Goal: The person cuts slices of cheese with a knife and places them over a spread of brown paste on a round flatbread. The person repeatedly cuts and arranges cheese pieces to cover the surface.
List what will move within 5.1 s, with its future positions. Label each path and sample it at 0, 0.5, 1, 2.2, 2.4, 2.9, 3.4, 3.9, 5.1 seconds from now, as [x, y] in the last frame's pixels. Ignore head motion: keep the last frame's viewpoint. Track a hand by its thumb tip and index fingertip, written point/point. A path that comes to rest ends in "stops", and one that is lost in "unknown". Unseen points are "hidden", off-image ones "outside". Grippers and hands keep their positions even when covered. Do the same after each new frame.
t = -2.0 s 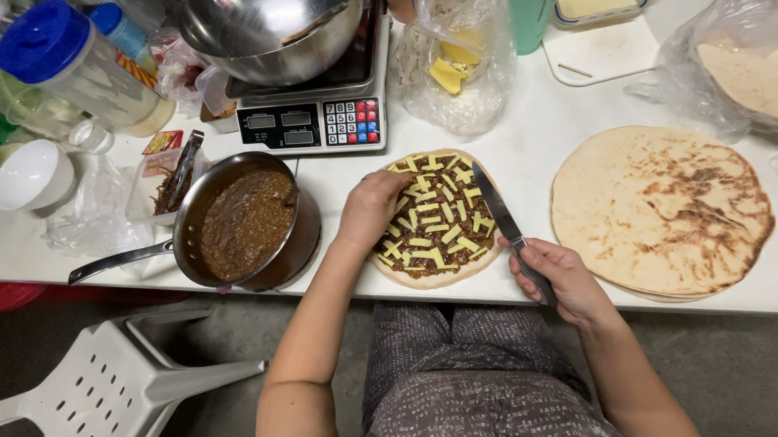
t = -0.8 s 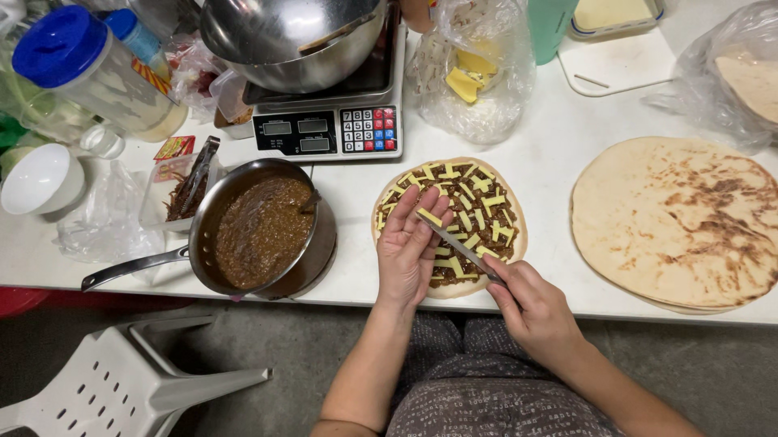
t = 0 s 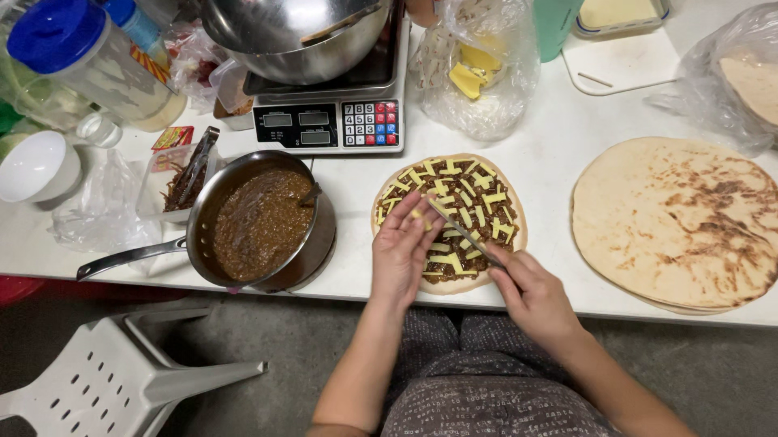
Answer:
knife with dark handle: [479, 246] [466, 293] [528, 245] [478, 250] [476, 256] [475, 257] [479, 243] [467, 285] [522, 241]
left hand: [422, 219]/[421, 195] [406, 254]/[412, 249] [412, 202]/[419, 191] [433, 212]/[432, 176] [429, 219]/[425, 179] [430, 225]/[429, 187] [427, 218]/[423, 182] [409, 249]/[416, 242] [414, 201]/[418, 195]
right hand: [492, 276]/[488, 248] [491, 307]/[469, 305] [543, 265]/[519, 258] [498, 280]/[488, 253] [493, 284]/[485, 252] [496, 285]/[488, 252] [497, 269]/[495, 238] [492, 300]/[470, 300] [540, 262]/[516, 256]

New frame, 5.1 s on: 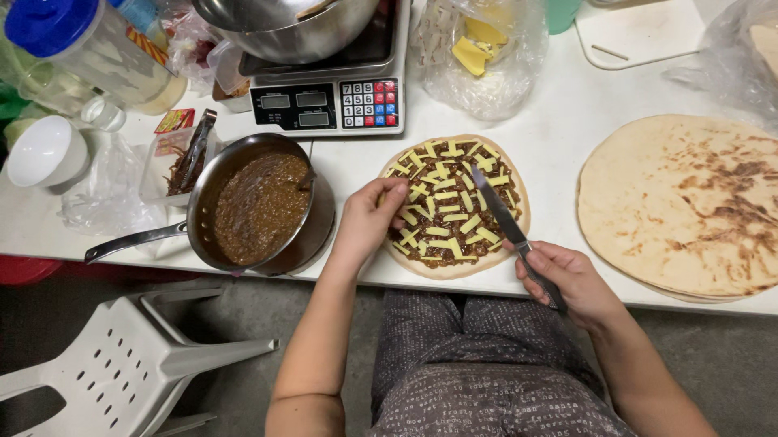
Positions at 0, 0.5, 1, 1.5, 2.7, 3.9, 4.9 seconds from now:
knife with dark handle: [515, 235] [466, 246] [463, 249] [462, 248] [474, 227] [513, 233] [482, 241]
left hand: [402, 193]/[407, 186] [412, 204]/[420, 168] [412, 211]/[417, 173] [414, 212]/[418, 175] [407, 200]/[416, 173] [417, 218]/[423, 212] [424, 200]/[433, 177]
right hand: [533, 257]/[509, 251] [487, 278]/[479, 248] [481, 280]/[473, 247] [481, 279]/[475, 245] [488, 257]/[485, 230] [529, 251]/[505, 246] [501, 273]/[490, 253]

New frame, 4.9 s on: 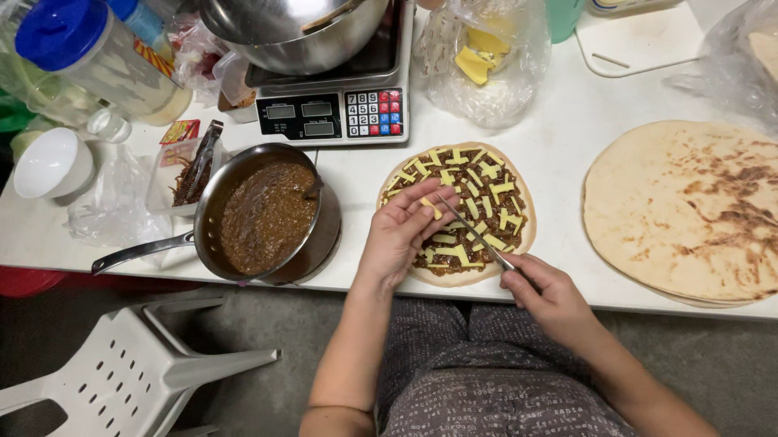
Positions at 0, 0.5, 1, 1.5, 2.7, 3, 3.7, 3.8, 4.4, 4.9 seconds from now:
knife with dark handle: [487, 248] [486, 254] [483, 247] [490, 261] [499, 255] [486, 254] [484, 252] [484, 249] [522, 246] [522, 248]
left hand: [430, 208]/[438, 185] [434, 213]/[440, 182] [438, 215]/[443, 183] [440, 215]/[448, 201] [419, 210]/[427, 184] [431, 208]/[433, 178] [435, 210]/[437, 177] [435, 210]/[436, 178] [467, 232]/[470, 220] [469, 244]/[469, 232]
right hand: [508, 279]/[496, 259] [499, 284]/[491, 255] [502, 275]/[498, 247] [513, 283]/[488, 276] [514, 279]/[499, 268] [499, 280]/[492, 256] [496, 277]/[489, 250] [499, 274]/[493, 247] [526, 266]/[524, 239] [525, 265]/[520, 240]

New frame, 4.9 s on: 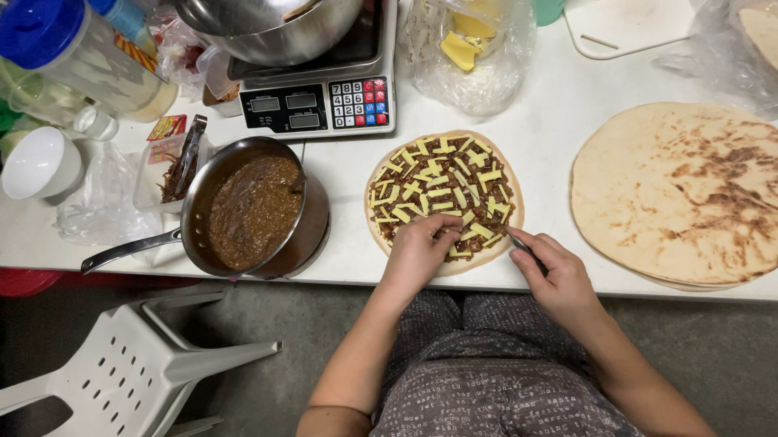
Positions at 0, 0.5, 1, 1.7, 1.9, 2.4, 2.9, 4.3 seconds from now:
knife with dark handle: [511, 237] [514, 239] [482, 257] [532, 220] [532, 214] [544, 207] [542, 209] [495, 104]
large yellow cheese slab: [459, 51] [459, 51] [459, 51] [459, 51] [459, 51] [459, 51] [471, 40] [455, 61]
left hand: [457, 234]/[457, 222] [448, 216]/[451, 196] [424, 210]/[433, 198] [445, 206]/[451, 197] [450, 170]/[450, 165] [466, 56]/[469, 50] [465, 34]/[468, 27] [465, 44]/[470, 26]
right hand: [513, 254]/[509, 229] [516, 259]/[510, 235] [502, 274]/[476, 272] [546, 242]/[523, 236] [545, 235]/[521, 226] [554, 227]/[525, 218] [554, 228]/[525, 220] [499, 124]/[497, 100]

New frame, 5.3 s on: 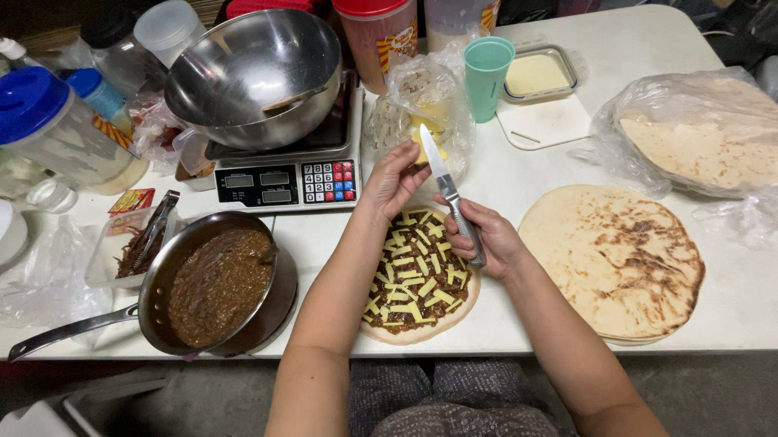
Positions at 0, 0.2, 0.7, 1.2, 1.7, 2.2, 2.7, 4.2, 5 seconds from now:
knife with dark handle: [449, 191] [458, 192] [444, 199] [447, 200] [465, 194] [466, 190] [444, 293] [436, 309] [449, 313]
small square cheese chunk: [412, 152] [405, 152] [408, 152] [409, 153] [402, 187] [396, 221] [389, 257] [389, 281] hidden
left hand: [421, 136]/[431, 127] [407, 143]/[414, 139] [408, 156]/[410, 142] [411, 156]/[414, 141] [433, 130]/[432, 126] [410, 211]/[419, 189] [391, 260]/[388, 243] [393, 289]/[387, 266] [387, 280]/[397, 260]
right hand: [464, 204]/[438, 198] [462, 204]/[451, 196] [452, 214]/[448, 199] [454, 212]/[451, 197] [470, 209]/[474, 193] [471, 212]/[469, 195] [457, 315]/[449, 286] [457, 332]/[447, 301] [467, 333]/[452, 309]

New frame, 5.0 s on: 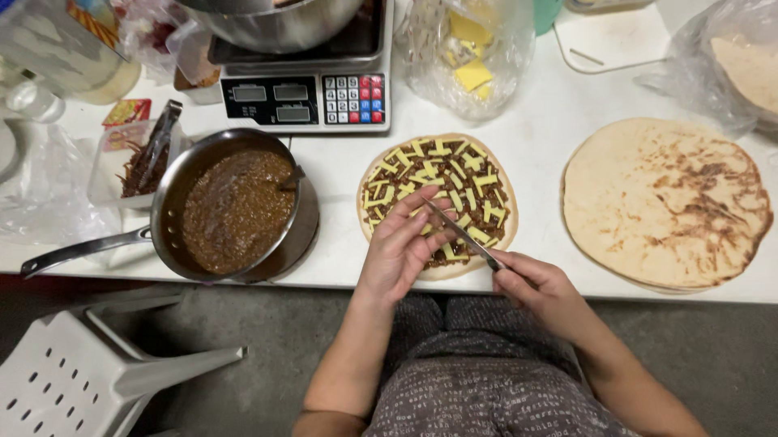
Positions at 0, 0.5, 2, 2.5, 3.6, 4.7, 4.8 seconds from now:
knife with dark handle: [481, 251] [495, 259] [534, 230] [496, 247] [478, 245] [481, 244] [484, 251]
small square cheese chunk: hidden hidden hidden [436, 195] [431, 203] [432, 214] [437, 223]
left hand: [422, 215]/[433, 193] [438, 215]/[447, 209] [442, 194]/[443, 187] [438, 196]/[443, 175] [432, 207]/[423, 180] [422, 205]/[434, 186] [429, 207]/[441, 191]
right hand: [499, 273]/[484, 247] [522, 274]/[503, 285] [547, 251]/[529, 241] [503, 269]/[497, 239] [493, 274]/[491, 240] [499, 268]/[486, 244] [504, 274]/[483, 262]

